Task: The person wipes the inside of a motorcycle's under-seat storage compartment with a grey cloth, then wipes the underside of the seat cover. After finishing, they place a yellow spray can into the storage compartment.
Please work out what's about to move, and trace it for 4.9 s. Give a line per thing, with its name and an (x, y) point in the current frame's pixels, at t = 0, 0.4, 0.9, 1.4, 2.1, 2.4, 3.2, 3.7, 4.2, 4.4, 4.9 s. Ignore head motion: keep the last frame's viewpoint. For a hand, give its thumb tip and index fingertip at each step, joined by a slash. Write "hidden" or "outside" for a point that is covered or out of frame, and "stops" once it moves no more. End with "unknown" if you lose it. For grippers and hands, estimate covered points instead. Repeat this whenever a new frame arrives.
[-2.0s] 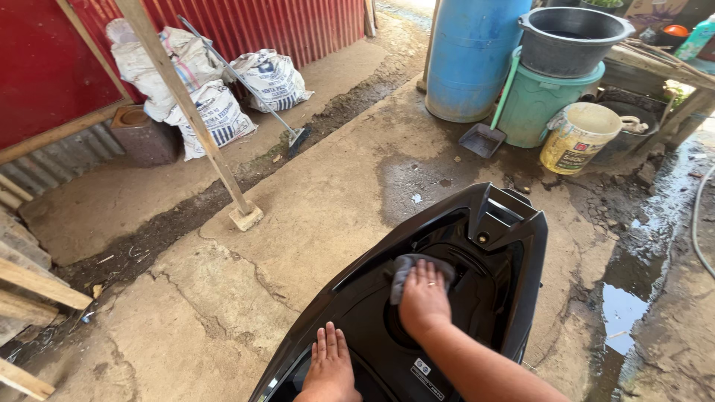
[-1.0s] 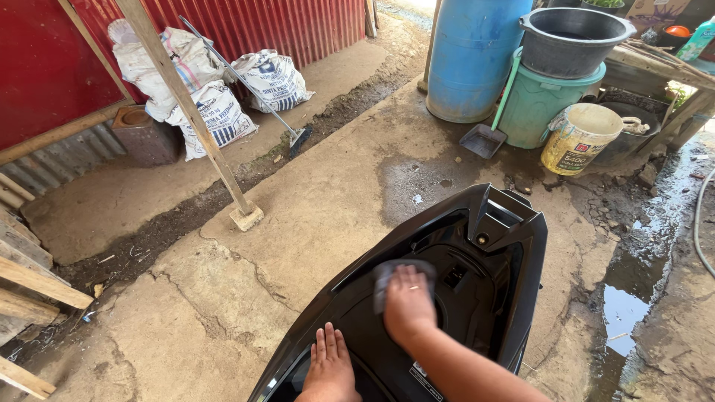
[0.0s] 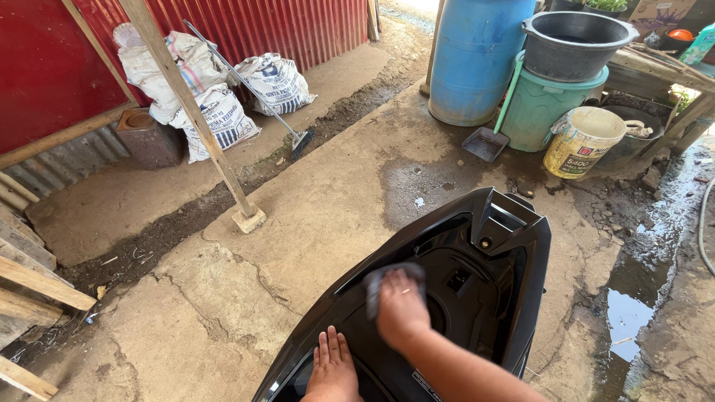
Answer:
grey and yellow cleaning cloth: (391, 281) (381, 294) (405, 277) (384, 292) (360, 307) (394, 284) (362, 306) (426, 270) (371, 305) (379, 296) (410, 278)
right hand: (387, 309)/(389, 277) (385, 314)/(377, 287) (403, 301)/(404, 271) (390, 311)/(384, 285) (365, 331)/(358, 301) (397, 304)/(392, 279) (371, 331)/(356, 303) (424, 296)/(423, 265) (379, 332)/(369, 302) (387, 316)/(377, 293) (410, 305)/(405, 275)

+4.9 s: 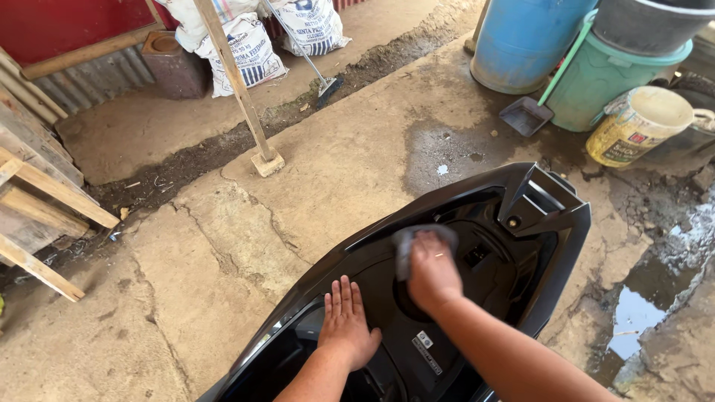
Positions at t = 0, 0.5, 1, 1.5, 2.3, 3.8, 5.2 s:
grey and yellow cleaning cloth: (421, 243) (398, 231) (495, 187) (435, 202) (418, 241) (532, 210) (513, 185)
left hand: (377, 330)/(350, 282) (387, 326)/(353, 281) (402, 311)/(367, 270) (419, 307)/(382, 268) (398, 321)/(360, 281) (496, 313)/(462, 255) (460, 271)/(443, 204)
right hand: (417, 269)/(416, 240) (410, 242)/(398, 216) (520, 196)/(522, 171) (451, 219)/(446, 188) (420, 260)/(405, 238) (543, 237)/(538, 206) (514, 209)/(514, 174)

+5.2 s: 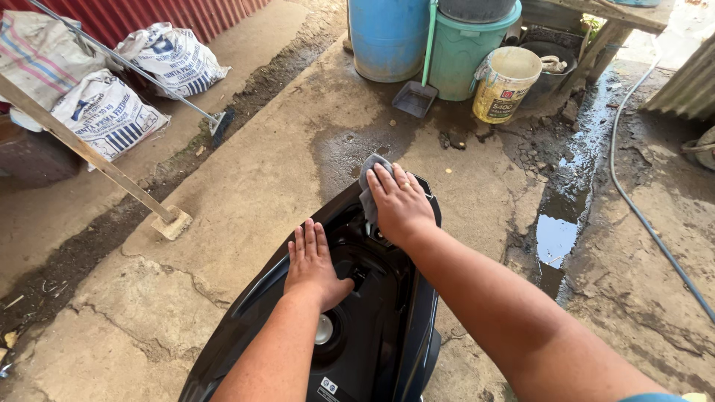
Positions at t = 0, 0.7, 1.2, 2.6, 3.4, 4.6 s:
grey and yellow cleaning cloth: (374, 182) (413, 263) (414, 179) (409, 193) (413, 356) (393, 368)
left hand: (351, 282)/(315, 222) (350, 276)/(320, 217) (350, 276)/(323, 217) (345, 282)/(321, 221) (352, 283)/(326, 222) (357, 395)/(317, 348)
right hand: (382, 203)/(372, 172) (414, 292)/(419, 257) (415, 205)/(413, 176) (409, 221)/(409, 190) (402, 401)/(406, 363) outside/(385, 372)

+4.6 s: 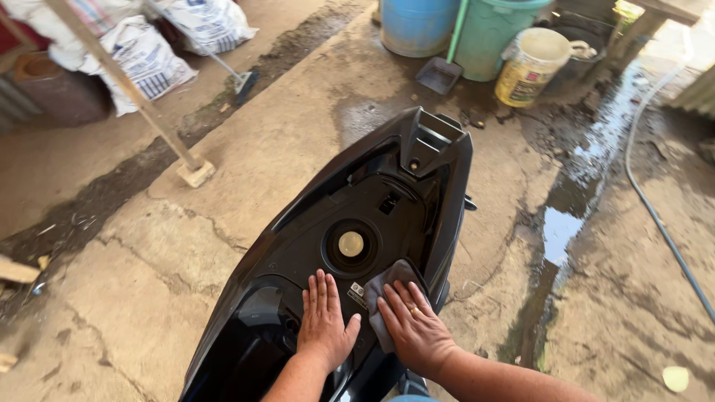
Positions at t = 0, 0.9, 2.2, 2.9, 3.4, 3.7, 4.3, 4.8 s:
grey and yellow cleaning cloth: (392, 296) (389, 287) (355, 352) outside outside outside outside hidden
left hand: (359, 315)/(326, 274) (372, 347)/(323, 325) outside outside outside outside outside unknown
right hand: (396, 332)/(385, 299) (394, 327)/(375, 289) (381, 379)/(341, 372) outside outside outside outside unknown

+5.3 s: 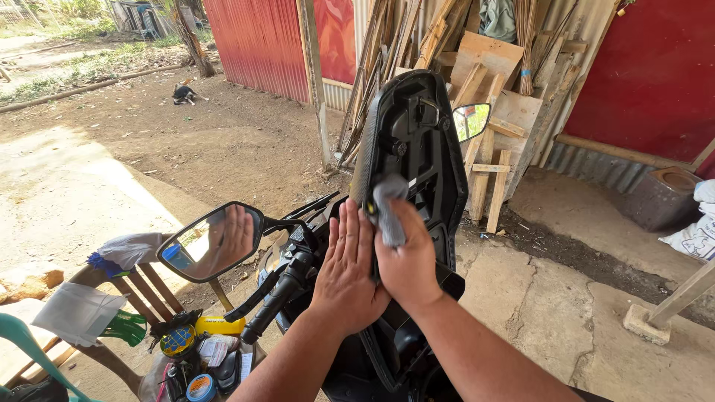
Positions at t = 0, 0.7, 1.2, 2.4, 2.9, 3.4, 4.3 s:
grey and yellow cleaning cloth: (389, 207) (393, 192) (391, 196) (427, 130) (405, 101) (441, 62) (430, 52)
left hand: (385, 275)/(358, 210) (375, 281)/(364, 225) (370, 272)/(359, 218) (371, 233)/(365, 177) (381, 199)/(370, 138) (379, 193)/(374, 130) (380, 172)/(378, 105)
right hand: (379, 225)/(383, 204) (387, 205)/(395, 180) (394, 208)/(402, 181) (432, 133)/(439, 117) (385, 130)/(392, 101) (445, 76)/(448, 66) (405, 98)/(389, 68)

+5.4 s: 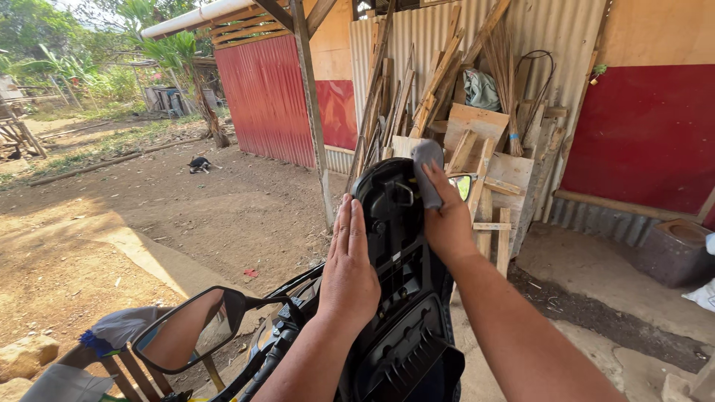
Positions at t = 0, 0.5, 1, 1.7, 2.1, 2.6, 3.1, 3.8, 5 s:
grey and yellow cleaning cloth: (428, 170) (441, 166) (435, 223) (440, 211) (458, 273) (446, 226) (443, 218) (415, 232) (412, 224)
right hand: (430, 202)/(425, 166) (441, 199)/(442, 156) (442, 240)/(440, 207) (435, 243)/(435, 207) (451, 297)/(450, 266) (439, 255)/(435, 223) (437, 255)/(433, 219) (418, 241)/(419, 209) (407, 235)/(409, 222)

